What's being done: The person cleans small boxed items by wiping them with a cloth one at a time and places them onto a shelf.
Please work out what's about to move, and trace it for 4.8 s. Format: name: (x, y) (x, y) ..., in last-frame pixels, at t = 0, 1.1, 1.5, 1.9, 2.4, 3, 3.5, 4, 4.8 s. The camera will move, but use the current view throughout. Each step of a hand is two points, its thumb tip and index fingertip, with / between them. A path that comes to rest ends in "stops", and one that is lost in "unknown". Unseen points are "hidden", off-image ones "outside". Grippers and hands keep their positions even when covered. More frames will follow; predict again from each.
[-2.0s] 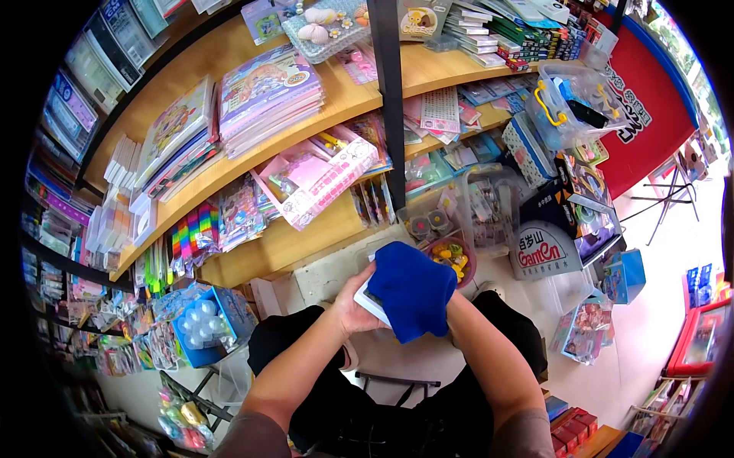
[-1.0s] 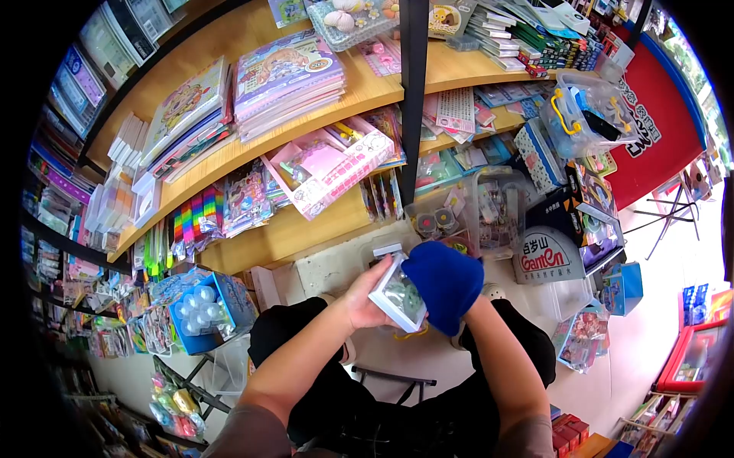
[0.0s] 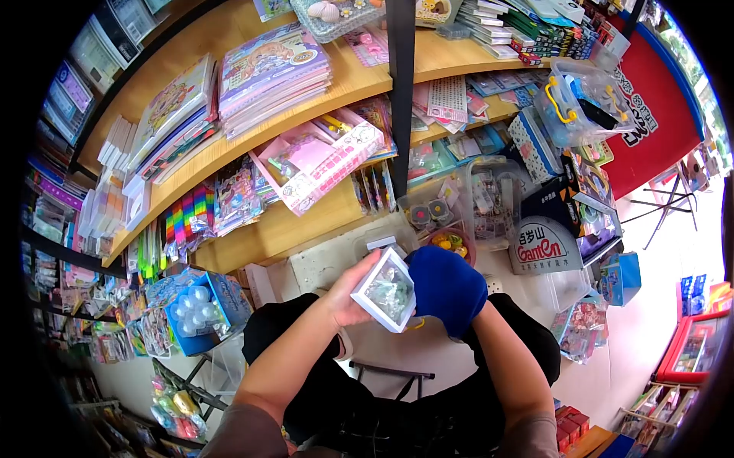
white-framed display box with green bracelet: (385, 291) (371, 267) (381, 279) (376, 269) (396, 284) (378, 281) (390, 283) (381, 281) (369, 253)
blue cloth: (446, 287) (444, 280) (429, 281) (442, 270) (440, 266) (443, 278) (422, 290) (410, 286) (411, 288)
left hand: (375, 249)/(407, 265) (347, 231)/(387, 235) (365, 247)/(394, 246) (349, 237)/(390, 237) (378, 252)/(413, 252) (344, 244)/(396, 242) (370, 248)/(408, 250) (363, 246)/(399, 248) (331, 227)/(375, 229)
right hand: (413, 297)/(417, 280) (420, 295)/(416, 276) (399, 283)/(399, 268) (409, 278)/(420, 266) (417, 249)/(425, 241) (449, 262)/(454, 260) (425, 240)/(429, 239) (412, 258)/(413, 246) (395, 291)/(403, 229)

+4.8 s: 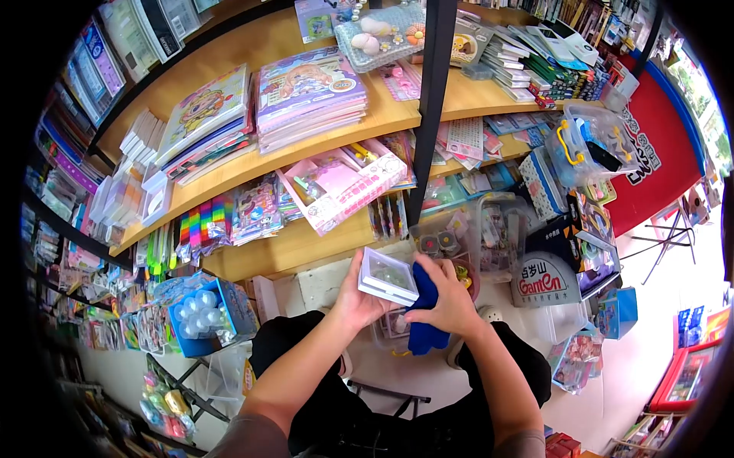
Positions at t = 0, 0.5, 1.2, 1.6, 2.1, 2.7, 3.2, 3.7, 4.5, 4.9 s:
white-framed display box with green bracelet: (388, 277) (392, 276) (391, 275) (389, 277) (398, 289) (401, 300) (397, 272) (390, 266) (399, 273) (414, 293)
blue cloth: (425, 311) (424, 281) (421, 282) (417, 283) (426, 288) (431, 305) (433, 282) (454, 294) (461, 258) (430, 259)
left hand: (354, 250)/(395, 255) (361, 250)/(400, 257) (364, 251)/(395, 258) (364, 254)/(392, 261) (401, 302)/(399, 275) (405, 311)/(404, 291) (397, 283)/(385, 261) (375, 267)/(377, 247) (384, 271)/(390, 246) (411, 298)/(415, 271)
right hand: (410, 313)/(422, 257) (406, 304)/(413, 282) (406, 300)/(412, 283) (406, 301)/(411, 283) (412, 304)/(418, 282) (420, 312)/(423, 294) (412, 303)/(415, 288) (467, 268)/(485, 255) (470, 254)/(497, 233) (436, 255)/(438, 251)

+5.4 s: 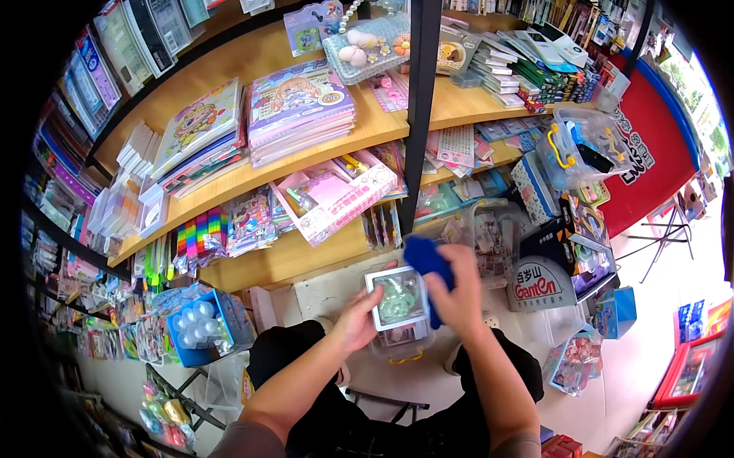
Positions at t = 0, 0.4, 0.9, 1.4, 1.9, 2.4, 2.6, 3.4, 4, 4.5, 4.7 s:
white-framed display box with green bracelet: (397, 298) (390, 288) (385, 284) (384, 283) (383, 289) (387, 293) (389, 291) (396, 279) (389, 282) stops
blue cloth: (429, 270) (404, 286) (412, 326) (444, 290) (434, 276) (430, 280) (428, 283) (426, 354) (441, 335) (457, 320) (455, 319)
left hand: (377, 284)/(396, 271) (364, 269)/(394, 262) (365, 275)/(381, 252) (345, 262)/(384, 248) (342, 263)/(386, 253) (347, 264)/(392, 258) (352, 266)/(392, 255) (402, 302)/(387, 261) (358, 275)/(398, 266) (355, 271)/(401, 264) unknown
right hand: (425, 277)/(441, 250) (406, 295)/(410, 272) (403, 306)/(408, 289) (444, 281)/(446, 259) (443, 282)/(431, 263) (437, 288)/(423, 272) (431, 292)/(429, 270) (402, 319)/(411, 313) (437, 293)/(439, 295) (459, 279)/(464, 277) (454, 282)/(460, 275)

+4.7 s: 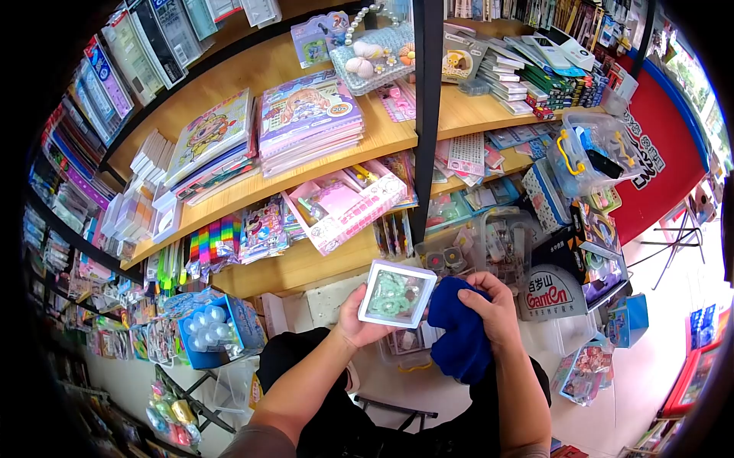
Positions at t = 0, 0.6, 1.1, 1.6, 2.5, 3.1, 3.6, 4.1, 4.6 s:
white-framed display box with green bracelet: (397, 295) (397, 295) (388, 292) (348, 271) (375, 275) (379, 285) (404, 308) (393, 297) (392, 299)
blue cloth: (460, 329) (458, 329) (418, 295) (385, 353) (389, 328) (440, 290) (424, 309) (450, 292) (431, 299)
right hand: (459, 291)/(466, 285) (457, 295)/(462, 287) (411, 309)/(412, 289) (375, 330)/(380, 317) (387, 316)/(397, 302) (447, 264)/(456, 256) (418, 280)/(425, 271) (456, 269)/(467, 257) (431, 292)/(433, 286)

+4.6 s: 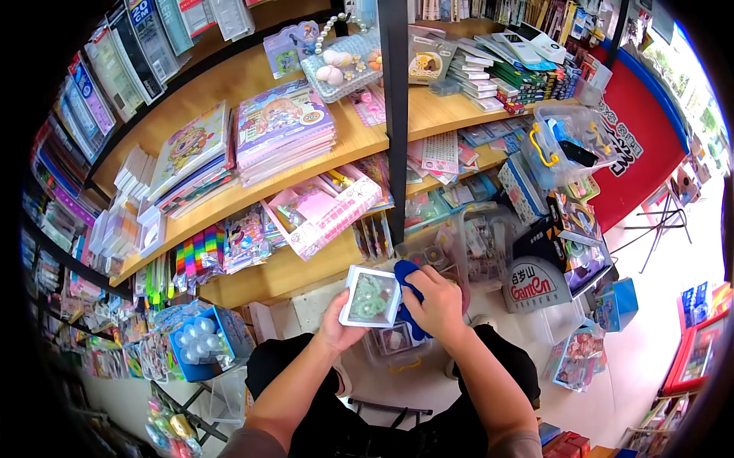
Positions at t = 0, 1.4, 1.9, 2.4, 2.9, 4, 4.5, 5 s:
white-framed display box with green bracelet: (372, 298) (377, 299) (373, 297) (366, 291) (366, 283) (383, 286) (391, 304) (382, 299)
blue cloth: (409, 295) (415, 307) (423, 302) (394, 315) (387, 340) (378, 342) (407, 316) (404, 285)
left hand: (345, 290)/(377, 279) (351, 291)/(381, 281) (344, 286)/(382, 278) (336, 282)/(368, 272) (337, 275)/(372, 264) (354, 280)/(390, 285) (379, 295)/(404, 297) (363, 284)/(402, 283)
right hand: (409, 288)/(410, 282) (409, 289)/(419, 282) (420, 285)/(428, 269) (397, 311)/(396, 299) (385, 321)/(388, 311) (367, 319)/(372, 309) (418, 269)/(426, 265) (389, 306)/(400, 289)

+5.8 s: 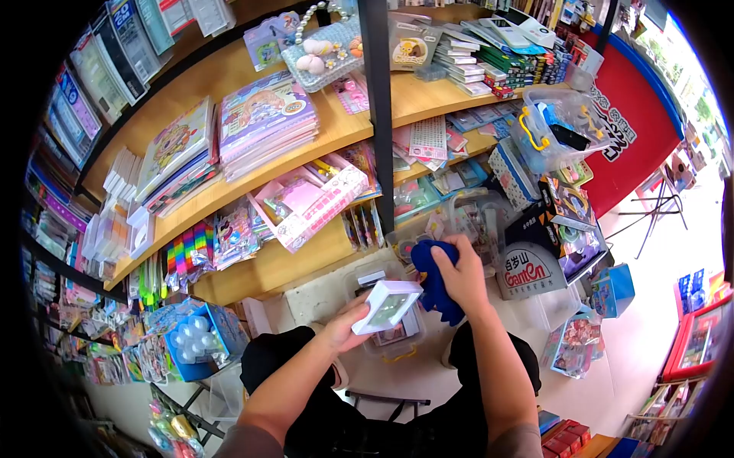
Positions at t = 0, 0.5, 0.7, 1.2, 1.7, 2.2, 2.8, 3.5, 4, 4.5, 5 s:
white-framed display box with green bracelet: (387, 307) (376, 299) (376, 293) (390, 294) (385, 290) (387, 285) (386, 285) (380, 282) (312, 288) (131, 249) (135, 232)
blue cloth: (436, 281) (437, 314) (434, 291) (421, 296) (434, 311) (422, 316) (433, 298) (416, 318) (357, 341) (365, 333) (371, 326)
left hand: (365, 305)/(393, 284) (352, 309)/(381, 271) (364, 303)/(376, 269) (392, 307)/(381, 278) (393, 311)/(373, 274) (394, 329)/(351, 258) (393, 319)/(356, 262) (352, 288)/(379, 285) (292, 315)/(295, 303) (121, 264)/(130, 268) (123, 253)/(129, 256)
right hand: (435, 252)/(445, 243) (418, 285)/(420, 280) (438, 267)/(441, 253) (419, 277)/(424, 268) (421, 272)/(427, 268) (413, 286)/(415, 265) (441, 259)/(436, 252) (395, 295)/(405, 257) (342, 306)/(341, 300) (349, 301)/(346, 294) (355, 295)/(354, 289)

